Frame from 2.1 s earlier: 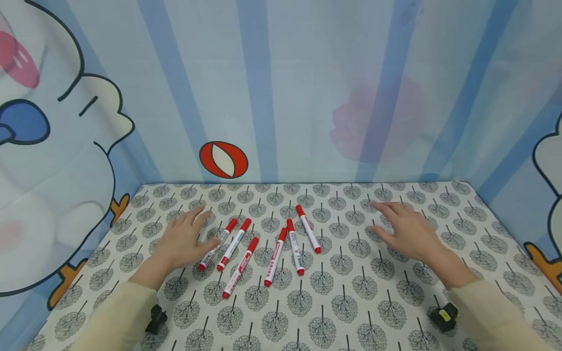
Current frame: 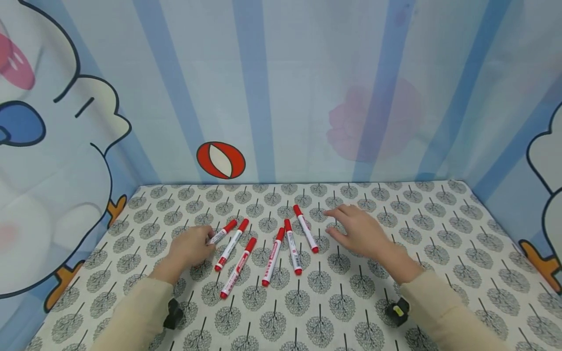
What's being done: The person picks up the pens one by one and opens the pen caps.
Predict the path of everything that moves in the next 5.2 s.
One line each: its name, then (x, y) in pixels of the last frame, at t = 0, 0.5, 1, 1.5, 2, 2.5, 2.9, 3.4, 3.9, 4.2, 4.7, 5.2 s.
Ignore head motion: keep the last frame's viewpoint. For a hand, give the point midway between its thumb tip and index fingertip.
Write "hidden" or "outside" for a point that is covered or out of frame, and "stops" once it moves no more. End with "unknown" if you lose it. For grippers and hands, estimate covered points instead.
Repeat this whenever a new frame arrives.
white marker pen body: (214, 239) (221, 231) (249, 229) (269, 230) (283, 230) (294, 230) (296, 230) (294, 230) (294, 230) (296, 229) (298, 229) (282, 225)
red marker cap: (230, 225) (242, 219) (272, 222) (293, 226) (308, 228) (318, 229) (321, 228) (323, 227) (325, 227) (327, 226) (328, 227) (342, 226)
left hand: (218, 238) (227, 229) (250, 227) (268, 227) (281, 228) (292, 226) (292, 226) (289, 228) (289, 227) (289, 226) (291, 226) (275, 221)
right hand: (321, 218) (316, 220) (312, 221) (308, 222) (306, 223) (309, 226) (311, 227) (313, 226) (315, 227) (315, 226) (317, 227) (331, 225)

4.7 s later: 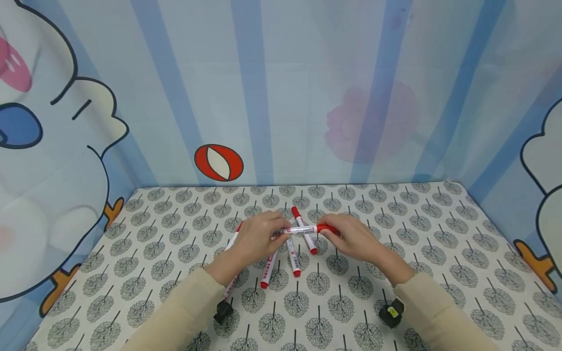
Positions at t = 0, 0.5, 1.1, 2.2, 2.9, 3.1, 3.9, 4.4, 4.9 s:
white marker pen body: (297, 230) (281, 226) (265, 225) (217, 224) (181, 226) (170, 228) (149, 237) (147, 243) (147, 243)
red marker cap: (326, 228) (340, 228) (345, 226) (348, 226) stops
left hand: (290, 228) (273, 222) (262, 223) (217, 225) (185, 227) (175, 229) (153, 245) (151, 250) (151, 252)
right hand: (315, 228) (330, 227) (335, 226) (337, 224) stops

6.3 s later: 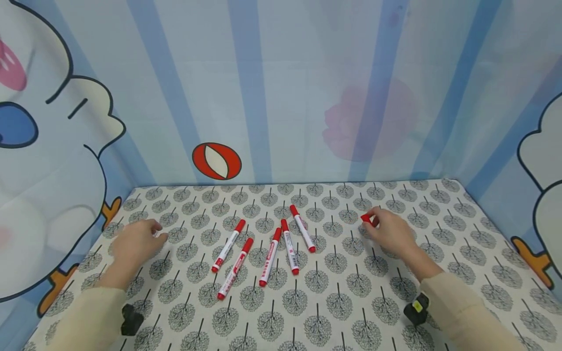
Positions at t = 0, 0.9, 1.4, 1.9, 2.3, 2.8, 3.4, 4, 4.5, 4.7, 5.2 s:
red marker cap: (366, 219) (381, 223) (380, 226) stops
white marker pen body: (226, 251) (226, 251) (226, 251) (226, 251) (226, 251) (226, 251) (227, 247) (227, 247) (227, 246) (227, 244) (226, 238)
left hand: (173, 228) (210, 229) (219, 234) (222, 237) (224, 237) (226, 237) (232, 237) (234, 239) (234, 240) (234, 241) (231, 236)
right hand: (358, 218) (372, 222) (372, 226) (371, 225) (373, 224) (372, 219) (363, 213) (353, 214) (344, 215) (342, 216) (338, 218)

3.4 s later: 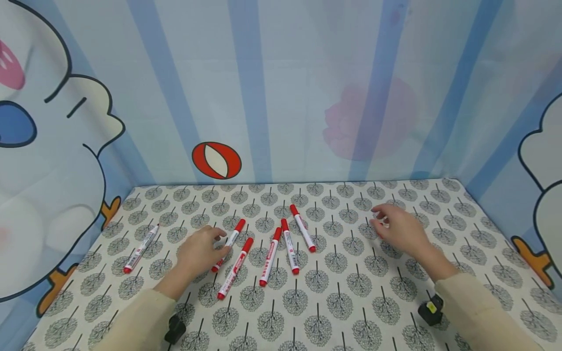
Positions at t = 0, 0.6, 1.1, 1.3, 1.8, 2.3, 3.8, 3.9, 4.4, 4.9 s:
white marker pen body: (227, 247) (227, 246) (227, 245) (227, 244) (226, 237) (234, 234) (279, 231) (281, 232) (288, 234) (291, 234)
red marker cap: (240, 225) (240, 225) (240, 225) (240, 225) (243, 222) (252, 221) (302, 228) (304, 228) (312, 232) (317, 232)
left hand: (232, 237) (234, 239) (234, 240) (234, 240) (231, 235) (236, 232) (275, 228) (276, 229) (285, 231) (288, 231)
right hand: (364, 212) (353, 214) (344, 215) (342, 216) (338, 218) (333, 219) (311, 223) (310, 223) (308, 227) (307, 231)

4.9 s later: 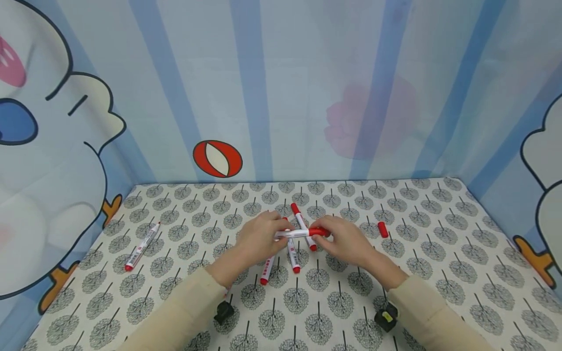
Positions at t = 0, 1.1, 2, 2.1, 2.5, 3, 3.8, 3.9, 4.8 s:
white marker pen body: (292, 233) (295, 232) (275, 225) (275, 227) (268, 227) (248, 225) (216, 221) (212, 221) (176, 221)
red marker cap: (318, 231) (323, 231) (337, 229) stops
left hand: (289, 230) (289, 230) (272, 223) (272, 224) (263, 225) (243, 223) (216, 222) (212, 222) (181, 225)
right hand: (308, 230) (312, 231) (326, 227) (326, 227) (326, 227) (330, 224) stops

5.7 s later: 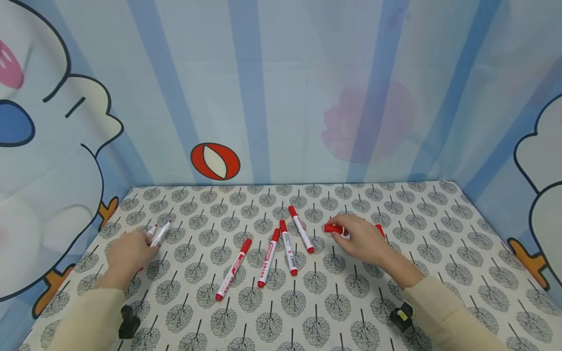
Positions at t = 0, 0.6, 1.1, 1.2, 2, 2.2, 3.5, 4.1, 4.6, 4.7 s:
red marker cap: (333, 229) (333, 229) (333, 230) (334, 230) (339, 227) (342, 225) (382, 218) (392, 223) stops
left hand: (163, 248) (161, 253) (160, 253) (160, 253) (162, 239) (168, 236) (196, 234) (210, 237) (220, 243) (221, 243)
right hand: (325, 225) (325, 226) (326, 226) (326, 226) (330, 225) (333, 224) (372, 217) (382, 222) (385, 228) (385, 228)

